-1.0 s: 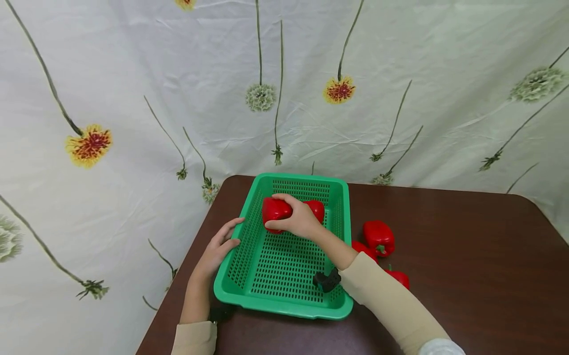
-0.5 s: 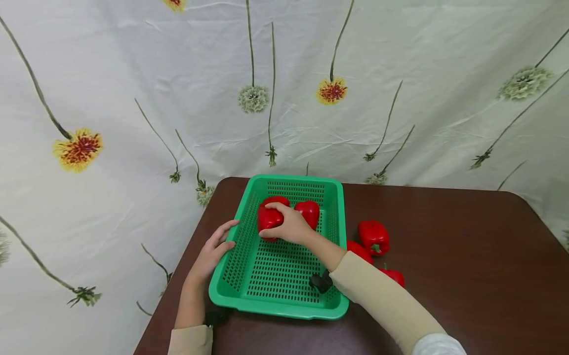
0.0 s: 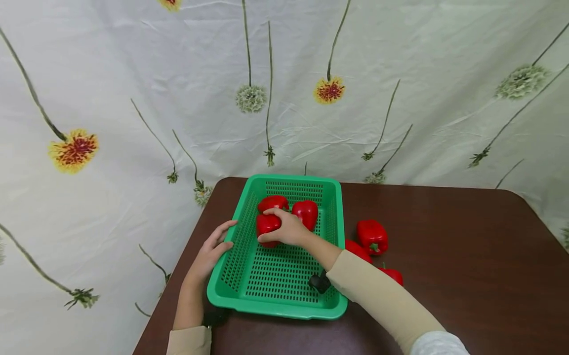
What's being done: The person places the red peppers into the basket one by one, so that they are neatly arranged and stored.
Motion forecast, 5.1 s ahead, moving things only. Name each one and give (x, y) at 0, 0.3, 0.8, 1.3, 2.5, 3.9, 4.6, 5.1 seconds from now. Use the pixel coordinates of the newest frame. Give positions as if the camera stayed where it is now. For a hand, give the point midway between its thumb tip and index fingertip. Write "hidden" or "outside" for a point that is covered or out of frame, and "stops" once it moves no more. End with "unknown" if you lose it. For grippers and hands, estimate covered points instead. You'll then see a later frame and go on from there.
right hand: (251, 223) (251, 228) (252, 233) (253, 233) (257, 224) (286, 213) (343, 224) (368, 223)

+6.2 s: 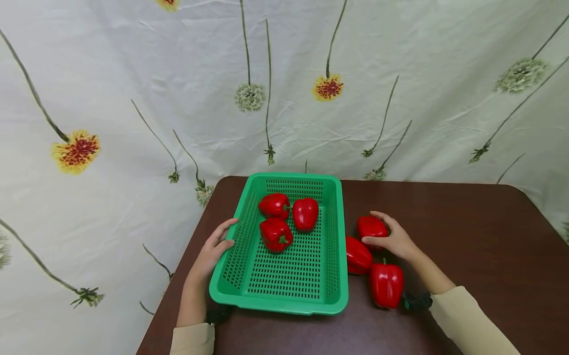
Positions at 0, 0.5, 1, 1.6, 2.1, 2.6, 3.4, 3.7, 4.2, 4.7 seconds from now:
red bell pepper: (373, 232) (372, 231) (376, 230) (383, 228) (377, 225) (362, 222) (333, 221) (321, 225) (310, 229) (304, 227)
right hand: (357, 224) (355, 225) (359, 223) (365, 220) (360, 216) (345, 214) (315, 215) (305, 217) (292, 221) (286, 220)

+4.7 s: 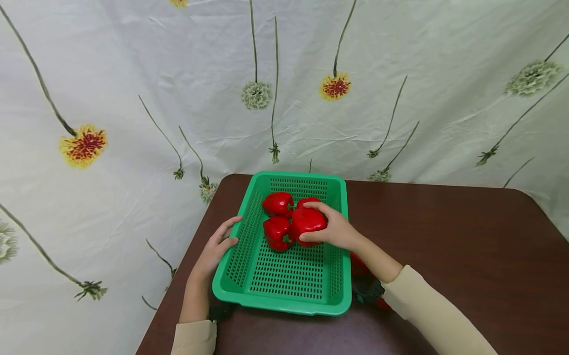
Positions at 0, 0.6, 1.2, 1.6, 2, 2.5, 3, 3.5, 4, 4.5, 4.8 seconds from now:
red bell pepper: (309, 227) (304, 229) (299, 234) (298, 236) (299, 239) stops
right hand: (290, 219) (286, 225) (281, 230) (281, 233) (282, 237) (283, 235) (281, 229) (290, 220) (320, 225) (351, 240) (362, 248)

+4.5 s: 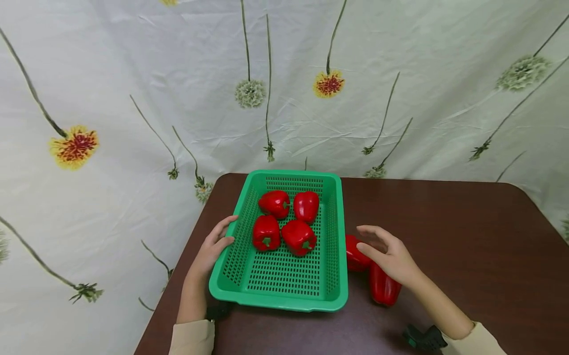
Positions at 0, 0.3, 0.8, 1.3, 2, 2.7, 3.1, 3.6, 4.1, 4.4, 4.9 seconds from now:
red bell pepper: (385, 283) (385, 283) (385, 283) (386, 283) (390, 279) (380, 271) (370, 263) (346, 258) (318, 261) (307, 260) (287, 262)
right hand: (346, 237) (358, 245) (372, 257) (373, 263) (379, 261) (371, 253) (363, 246) (337, 242) (309, 243) (298, 243) (275, 245)

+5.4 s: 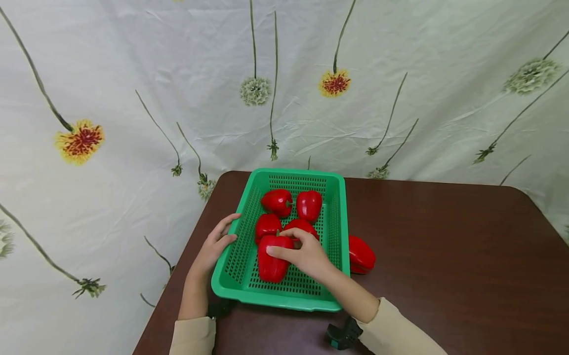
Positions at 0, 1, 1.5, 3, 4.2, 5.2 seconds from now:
red bell pepper: (275, 258) (267, 265) (266, 271) stops
right hand: (263, 241) (254, 249) (254, 256) (256, 252) (282, 229) (354, 231)

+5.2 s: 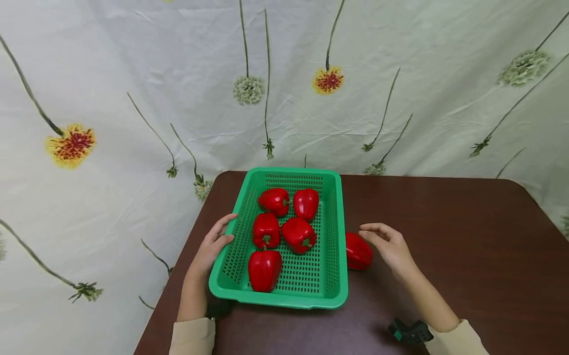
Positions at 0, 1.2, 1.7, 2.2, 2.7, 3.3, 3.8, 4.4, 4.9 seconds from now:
red bell pepper: (357, 251) (357, 249) (358, 249) (364, 243) (367, 231) (350, 226) (332, 230) (307, 241) (297, 252)
right hand: (350, 228) (339, 243) (341, 243) (355, 234) (361, 221) (345, 218) (325, 223) (299, 233) (285, 243)

